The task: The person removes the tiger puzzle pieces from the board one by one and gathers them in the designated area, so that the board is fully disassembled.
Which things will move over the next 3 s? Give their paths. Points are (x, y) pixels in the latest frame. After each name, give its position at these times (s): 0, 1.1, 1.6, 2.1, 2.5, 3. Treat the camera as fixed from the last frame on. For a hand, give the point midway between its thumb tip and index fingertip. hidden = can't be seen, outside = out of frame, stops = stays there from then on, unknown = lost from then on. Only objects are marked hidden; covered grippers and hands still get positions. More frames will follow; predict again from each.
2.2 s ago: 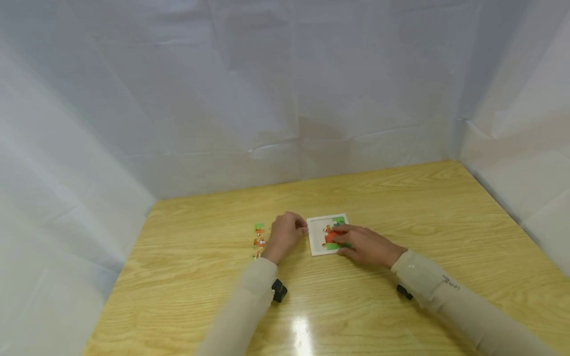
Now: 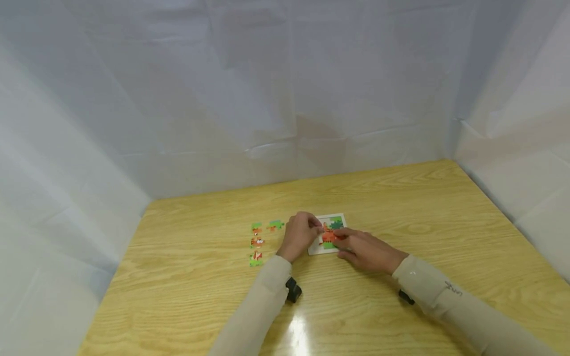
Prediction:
orange tiger body puzzle piece: (327, 234) (302, 232) (282, 236) (274, 237) stops
left hand: (314, 226) (288, 224) (272, 229) (263, 232) stops

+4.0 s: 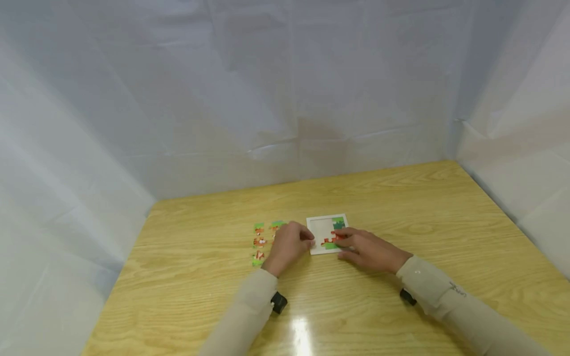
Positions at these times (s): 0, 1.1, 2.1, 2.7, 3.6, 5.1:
orange puzzle piece with grass edge: (329, 243) (329, 243) (330, 244) (331, 244) (307, 242) (280, 255)
left hand: (306, 238) (318, 241) (318, 241) (318, 238) (294, 235) (268, 248)

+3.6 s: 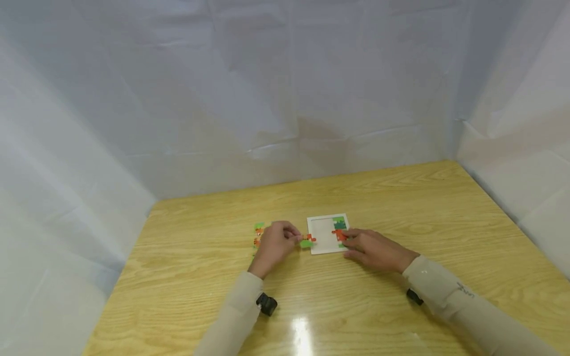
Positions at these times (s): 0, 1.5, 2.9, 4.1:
orange puzzle piece with grass edge: (307, 241) (280, 255) hidden (278, 255)
left hand: (294, 235) (268, 248) (301, 229) (328, 224)

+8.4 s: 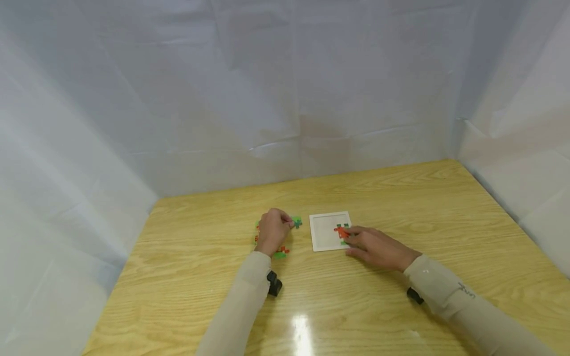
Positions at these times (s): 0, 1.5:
left hand: (286, 222) (327, 229)

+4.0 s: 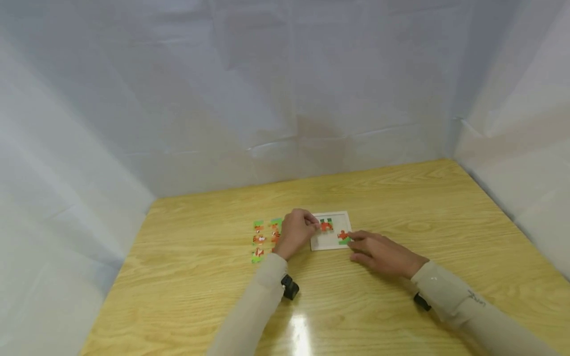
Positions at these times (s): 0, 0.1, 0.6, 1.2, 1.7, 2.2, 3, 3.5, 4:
orange and dark green puzzle piece: hidden (322, 226) (302, 228) (295, 233) (294, 236) stops

